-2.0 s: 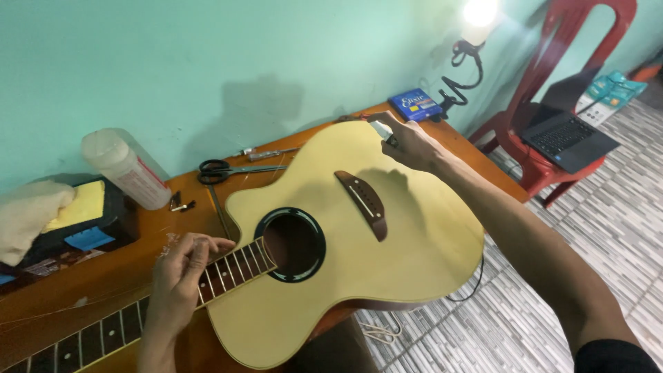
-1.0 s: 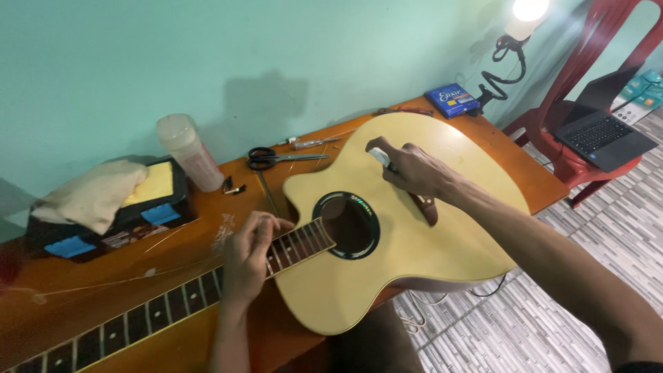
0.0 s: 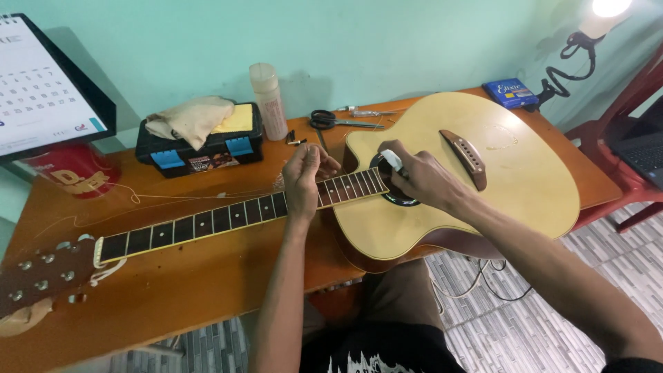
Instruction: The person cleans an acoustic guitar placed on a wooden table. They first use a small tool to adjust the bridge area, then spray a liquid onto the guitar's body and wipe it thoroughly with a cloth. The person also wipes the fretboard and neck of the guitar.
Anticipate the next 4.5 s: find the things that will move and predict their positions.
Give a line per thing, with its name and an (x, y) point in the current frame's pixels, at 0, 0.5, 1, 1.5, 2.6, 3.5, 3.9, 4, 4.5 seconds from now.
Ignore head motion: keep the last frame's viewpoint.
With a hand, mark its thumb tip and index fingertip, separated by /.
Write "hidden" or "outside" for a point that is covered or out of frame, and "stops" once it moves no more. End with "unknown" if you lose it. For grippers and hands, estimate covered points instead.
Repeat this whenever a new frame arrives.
small brown spray bottle with white top: (396, 164) (409, 205) (416, 194) (414, 188) (277, 126) (273, 133) stops
stained beige cloth: (191, 119) (191, 119) (191, 119) (191, 119) (191, 119) (191, 119) (186, 108) (178, 100) (185, 86)
left hand: (315, 146)/(328, 160) (398, 169)/(402, 165) (407, 153)/(415, 148) (417, 164)/(426, 164) (283, 122)/(276, 120) (172, 141)/(198, 92) (154, 102)/(166, 97) (126, 77)/(137, 81) outside
right hand: (392, 174)/(378, 147) (394, 215)/(418, 157) (405, 205)/(434, 152) (401, 201)/(437, 136) (407, 213)/(401, 166) (431, 235)/(419, 216) (431, 253)/(419, 223) (436, 252)/(423, 223) (422, 241)/(406, 214)

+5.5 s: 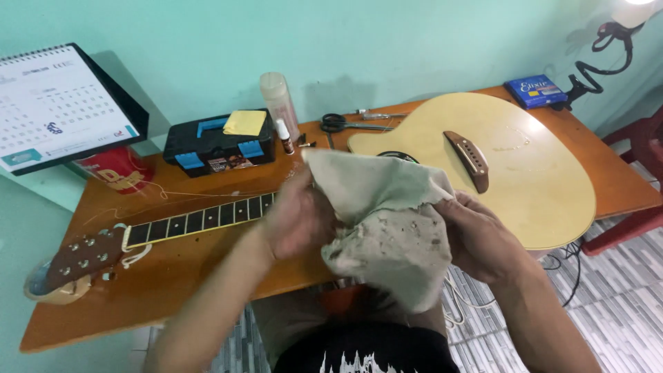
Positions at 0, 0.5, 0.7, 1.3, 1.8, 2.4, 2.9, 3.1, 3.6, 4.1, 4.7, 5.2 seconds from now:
stained beige cloth: (385, 223) (420, 299) (415, 311) (412, 317) (424, 326) (476, 208) (456, 206) (385, 217) (358, 229) (534, 203) (355, 216) (384, 225)
left hand: (314, 147)/(361, 178) (395, 335)/(399, 281) (366, 352)/(320, 260) (394, 344)/(370, 250) (387, 258)/(399, 234) (294, 191)/(297, 172) (302, 181)/(290, 202) (302, 181)/(291, 199) (301, 185)/(292, 197) (297, 185)/(292, 198) (299, 183)/(291, 197) (299, 188)/(289, 202)
right hand: (435, 197)/(419, 203) (458, 263)/(436, 254) (463, 305)/(447, 271) (462, 336)/(449, 254) (436, 315)/(429, 315) (441, 260)/(471, 213) (431, 240)/(426, 197) (366, 254)/(360, 213) (354, 264)/(341, 247) (515, 235)/(512, 199) (332, 238)/(323, 218) (394, 264)/(379, 239)

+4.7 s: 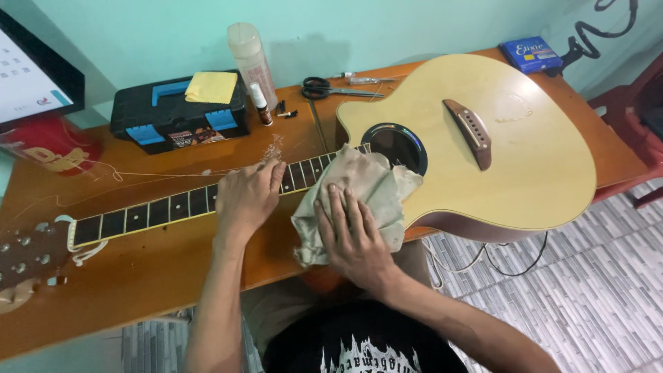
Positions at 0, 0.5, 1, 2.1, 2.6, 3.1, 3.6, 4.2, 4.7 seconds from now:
stained beige cloth: (353, 203) (385, 211) (568, 180) (458, 189) (488, 184) (423, 81) (447, 154) (435, 123) (363, 133)
left hand: (286, 164)/(276, 179) (286, 169)/(274, 184) (282, 169)/(275, 181) (286, 165)/(278, 181) (282, 170)/(276, 180) (285, 167)/(278, 178) (285, 162)/(272, 194) (330, 151)/(311, 183) (324, 143)/(312, 187)
right hand: (328, 228)/(317, 206) (398, 256)/(379, 226) (550, 204)/(553, 188) (468, 239)/(455, 204) (464, 224)/(464, 183) (396, 102)/(391, 76) (447, 195)/(431, 152) (418, 149)/(413, 113) (351, 189)/(330, 147)

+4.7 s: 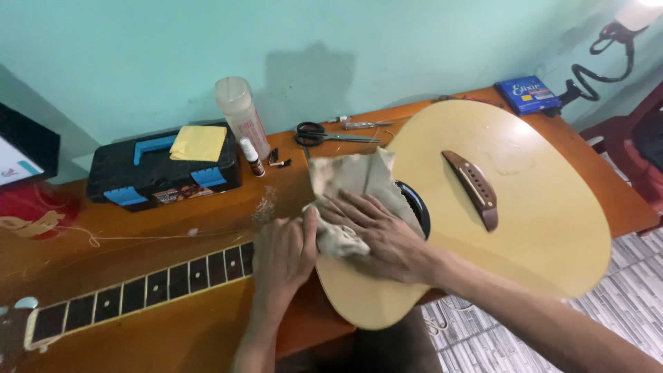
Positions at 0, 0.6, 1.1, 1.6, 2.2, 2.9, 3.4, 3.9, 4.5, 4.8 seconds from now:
stained beige cloth: (355, 197) (438, 145) (346, 175) (399, 155) (350, 160) (464, 127) (353, 180) (479, 106) (396, 143) (462, 105)
left hand: (313, 210)/(301, 255) (312, 219)/(309, 243) stops
right hand: (344, 260)/(320, 211) (461, 163)/(425, 138) (356, 217)/(331, 194) (448, 167)/(420, 169) (371, 190)/(331, 161) (464, 159)/(449, 135) (397, 192)/(349, 180) (481, 127)/(473, 104) (429, 165)/(416, 155) (449, 125)/(459, 122)

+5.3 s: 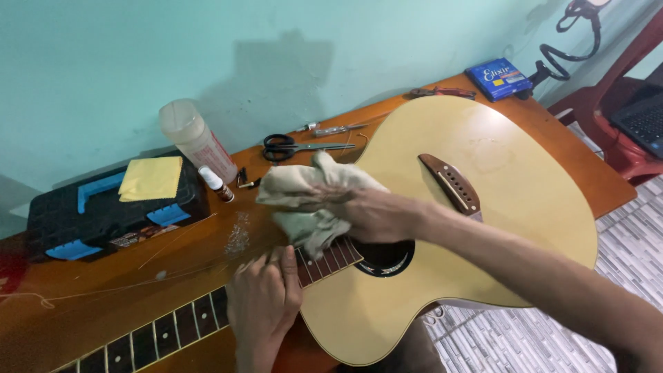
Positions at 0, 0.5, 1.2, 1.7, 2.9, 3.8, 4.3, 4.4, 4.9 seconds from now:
stained beige cloth: (313, 201) (485, 139) (478, 152) (455, 125) (426, 134) (342, 159) (473, 101) (420, 120) (401, 133)
left hand: (289, 252)/(289, 270) (287, 247)/(281, 274) (289, 252)/(277, 274) (275, 240)/(270, 282) (278, 246)/(270, 280) (283, 246)/(278, 271) (286, 245)/(280, 267) (286, 246)/(279, 265) (282, 248)/(277, 263)
right hand: (334, 229)/(314, 212) (503, 174)/(482, 148) (486, 188)/(471, 149) (472, 160)/(448, 123) (453, 147)/(429, 125) (386, 188)/(387, 190) (444, 126)/(433, 101) (401, 146)/(395, 107) (428, 158)/(408, 140)

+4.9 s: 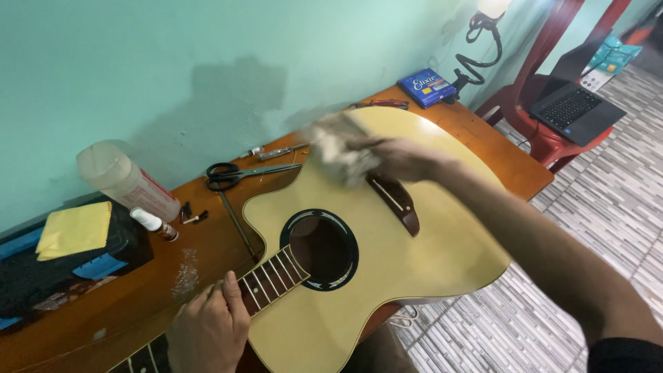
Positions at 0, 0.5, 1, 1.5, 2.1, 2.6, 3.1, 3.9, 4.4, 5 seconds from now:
stained beige cloth: (339, 148) (316, 161) (318, 164) (328, 161) (389, 109) (250, 228) (375, 109) (370, 107) (260, 215) (398, 119)
left hand: (232, 279)/(231, 295) (238, 273)/(238, 293) (238, 275)/(239, 298) (240, 274)/(242, 292) (239, 277)/(240, 293) (243, 275)/(239, 292) (243, 278)/(244, 297) (239, 277)/(240, 290) (240, 275)/(240, 289) (236, 274)/(239, 296)
right hand: (366, 169)/(347, 153) (330, 200)/(320, 187) (360, 181)/(339, 174) (329, 193)/(324, 171) (404, 129)/(391, 127) (279, 244)/(259, 232) (377, 118)/(377, 116) (385, 120)/(366, 108) (294, 248)/(290, 244) (400, 138)/(394, 127)

